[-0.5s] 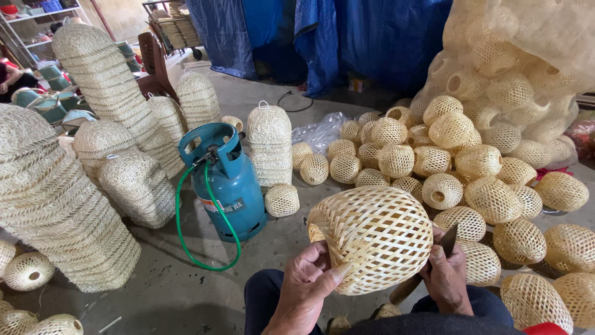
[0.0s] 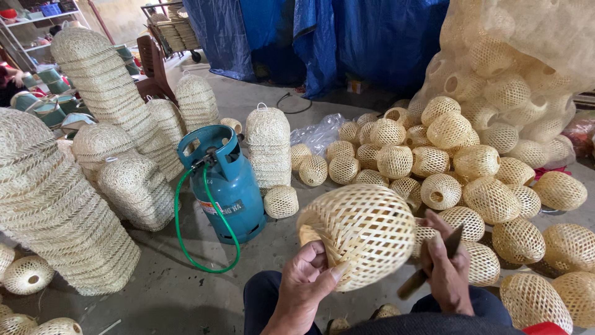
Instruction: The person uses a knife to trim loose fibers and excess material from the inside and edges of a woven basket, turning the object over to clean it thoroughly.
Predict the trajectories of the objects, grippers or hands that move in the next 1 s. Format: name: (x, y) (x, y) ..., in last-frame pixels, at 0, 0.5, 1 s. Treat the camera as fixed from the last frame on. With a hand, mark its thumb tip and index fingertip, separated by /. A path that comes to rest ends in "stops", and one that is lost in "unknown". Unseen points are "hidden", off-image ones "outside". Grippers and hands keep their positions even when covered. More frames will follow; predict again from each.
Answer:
woven bamboo basket: (358, 236) (339, 220) (332, 218)
knife with wooden handle: (443, 251) (404, 264) (402, 261)
left hand: (340, 270)/(343, 247) (346, 275)/(344, 258) (345, 282)/(342, 261)
right hand: (434, 236)/(428, 219) (374, 266)/(375, 255) (372, 263)/(373, 256)

